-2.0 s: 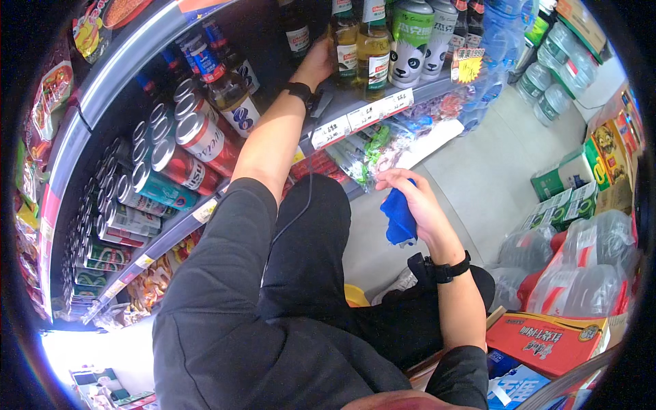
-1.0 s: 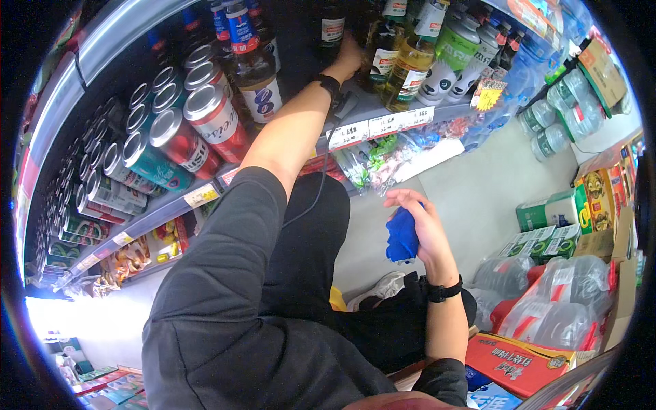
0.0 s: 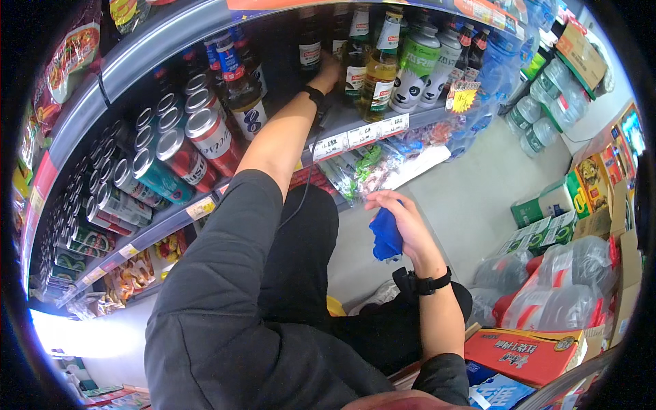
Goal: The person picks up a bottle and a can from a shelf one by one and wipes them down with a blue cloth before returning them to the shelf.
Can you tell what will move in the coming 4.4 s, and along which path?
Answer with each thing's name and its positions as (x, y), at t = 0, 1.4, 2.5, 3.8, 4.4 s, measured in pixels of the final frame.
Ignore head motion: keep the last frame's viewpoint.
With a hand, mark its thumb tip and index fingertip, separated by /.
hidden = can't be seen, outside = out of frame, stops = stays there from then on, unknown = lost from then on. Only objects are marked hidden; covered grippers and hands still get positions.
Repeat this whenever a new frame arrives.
beer bottle with green-white label: (356, 64) (356, 64) (353, 68) (326, 60) (333, 64)
beer bottle with green-white label: (310, 47) (314, 51) (321, 57) hidden hidden
left hand: (343, 53)/(334, 47) outside (368, 3)/outside (330, 14)/(331, 4) (397, 16)/(378, 9)

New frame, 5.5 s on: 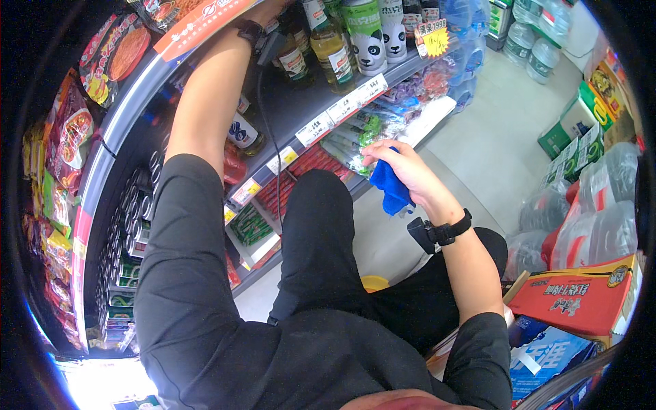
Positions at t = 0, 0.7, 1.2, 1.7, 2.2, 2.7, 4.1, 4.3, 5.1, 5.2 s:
blue cloth: (391, 186) (392, 184) (393, 184) (393, 184) (393, 184) (392, 184) (392, 184) (392, 184) (408, 134) (404, 141)
beer bottle with green-white label: (332, 53) (332, 53) (332, 53) (332, 53) (332, 53) (332, 53) (317, 52) (316, 53) (335, 47) (335, 47)
left hand: outside outside outside outside outside outside (304, 0)/outside (302, 2)/(298, 3) (252, 126)/(214, 105) (245, 119)/(203, 102)
right hand: (372, 147)/(367, 153) (373, 145)/(367, 150) (376, 144)/(368, 149) (375, 144)/(368, 150) (375, 145)/(368, 150) (375, 144)/(367, 149) (373, 146)/(369, 152) (373, 145)/(369, 150) (426, 122)/(405, 114) (422, 125)/(402, 116)

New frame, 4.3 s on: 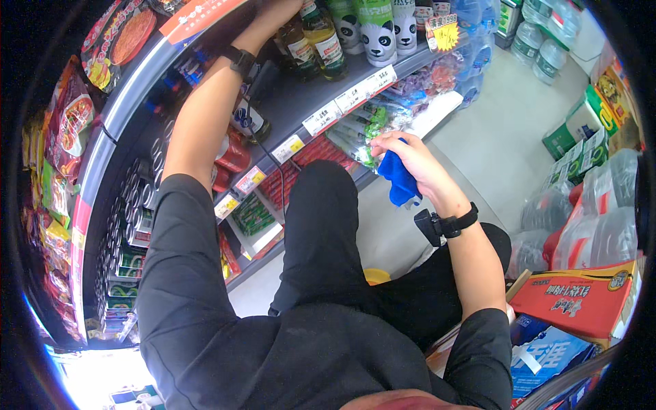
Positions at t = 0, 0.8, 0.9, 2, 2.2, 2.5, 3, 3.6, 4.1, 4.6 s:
blue cloth: (399, 177) (416, 127) (412, 134) (393, 108) (424, 110) (437, 124) (441, 152) (445, 147) (460, 143) (430, 156)
beer bottle with blue 8 label: (249, 119) (249, 119) (249, 119) (348, 75) (383, 95) (413, 125) (383, 119) (387, 116) (394, 129) (374, 129)
beer bottle with green-white label: (324, 43) (345, 37) stops
left hand: outside (257, 114)/(219, 93) (250, 107)/(208, 89) (294, 25)/(307, 39) (349, 43)/(360, 52) (411, 80)/(413, 85) (356, 55)/(362, 71) (329, 55)/(339, 73) (346, 57)/(344, 71) (336, 54)/(332, 68)
right hand: (381, 137)/(376, 143) (435, 116)/(414, 107) (431, 119)/(410, 109) (402, 130)/(435, 70) (415, 124)/(446, 87) (436, 117)/(441, 102) (440, 112)/(418, 127) (465, 122)/(442, 109) (487, 121)/(458, 108) (438, 121)/(413, 123)

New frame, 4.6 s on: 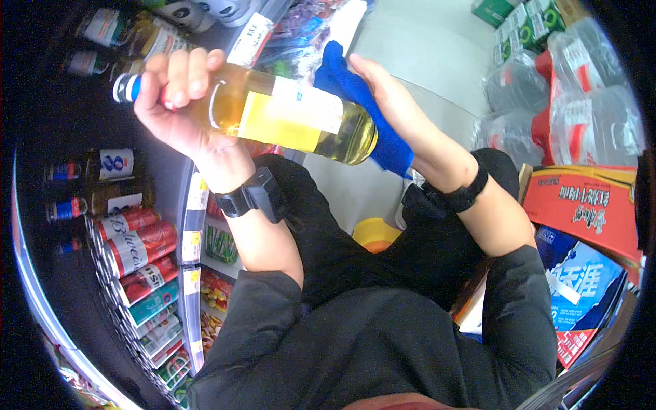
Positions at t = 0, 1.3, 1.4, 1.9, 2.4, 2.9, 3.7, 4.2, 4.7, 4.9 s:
blue cloth: (365, 105) (370, 166) (359, 197) (337, 169) (347, 122) (426, 39) (424, 42) (447, 46) (436, 41) (416, 41)
beer bottle with blue 8 label: (272, 111) (266, 131) (274, 141) (261, 139) (316, 100) (399, 45) (402, 63) (406, 106) (398, 76) (387, 69)
left hand: (149, 72)/(160, 91) (152, 56)/(168, 82) (141, 65)/(159, 92) (159, 50)/(172, 79) (306, 24)/(311, 36) (354, 56)/(342, 55) (403, 132)/(399, 90) (334, 111)/(426, 157) (396, 133)/(384, 97) (371, 115)/(347, 74)
right hand: (352, 53)/(318, 71) (379, 155)/(320, 129) (383, 123)/(312, 136) (327, 181)/(290, 140) (309, 137)/(319, 88) outside outside (488, 5)/(423, 1) outside outside

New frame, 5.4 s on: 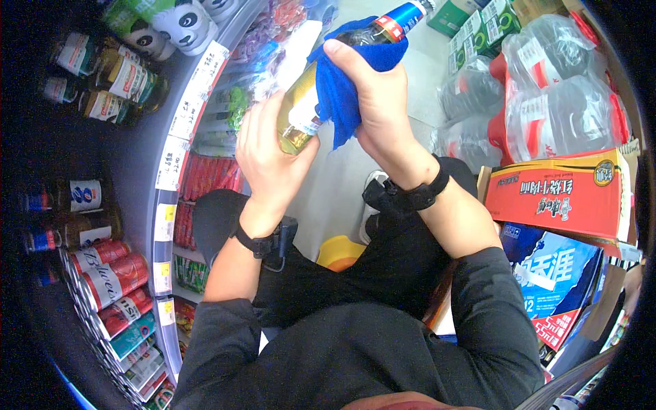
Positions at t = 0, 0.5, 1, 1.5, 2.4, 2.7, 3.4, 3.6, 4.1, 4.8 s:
blue cloth: (343, 87) (379, 58) (422, 68) (406, 57) (367, 63) (375, 64) (376, 70) (377, 71) (371, 73) (319, 102)
beer bottle with blue 8 label: (330, 82) (351, 96) (358, 135) (349, 109) (331, 103) (340, 109) (342, 113) (340, 115) (340, 117) (327, 152)
left hand: (308, 130)/(285, 89) (338, 158)/(321, 117) (281, 164)/(354, 187) (326, 163)/(310, 124) (319, 147)/(290, 109) (291, 122)/(298, 113) (297, 128)/(310, 118) (282, 124)/(311, 115) (304, 130)/(316, 118) (328, 168)/(326, 117)
right hand: (331, 46)/(344, 39) (386, 15)/(376, 15) (445, 4)/(427, 25) (417, 3)/(401, 27) (364, 26)/(344, 29) (375, 26)/(351, 28) (375, 26)/(350, 23) (375, 27)/(349, 25) (368, 29)/(342, 30) (314, 90)/(299, 74)

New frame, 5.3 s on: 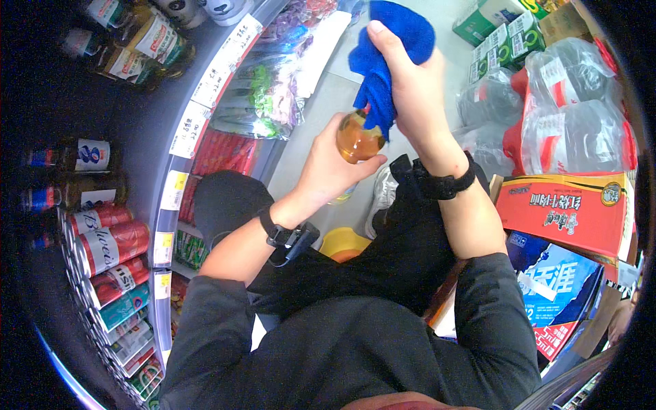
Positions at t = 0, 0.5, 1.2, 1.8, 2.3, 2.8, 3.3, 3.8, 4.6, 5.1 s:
blue cloth: (390, 53) (383, 94) (396, 92) (362, 69) (348, 79) (351, 80) (347, 82) (345, 84) (345, 85) (340, 79)
beer bottle with blue 8 label: (360, 136) (363, 137) (362, 150) (311, 122) (234, 93) (106, 113) (103, 97) (104, 90) stops
left hand: (383, 155)/(361, 118) (364, 153)/(348, 123) (374, 176)/(366, 140) (302, 108)/(341, 100) (267, 110)/(193, 51) (136, 99)/(88, 102) (111, 75)/(86, 83) (108, 71)/(86, 74) (62, 108)/(33, 156) unknown
right hand: (374, 25)/(369, 26) (355, 76)/(378, 83) (389, 36)/(361, 65) (372, 28)/(349, 40) (343, 40)/(327, 52) (349, 35)/(330, 49) (342, 39)/(326, 54) (338, 44)/(323, 57) (336, 45)/(322, 59) (348, 48)/(330, 55)

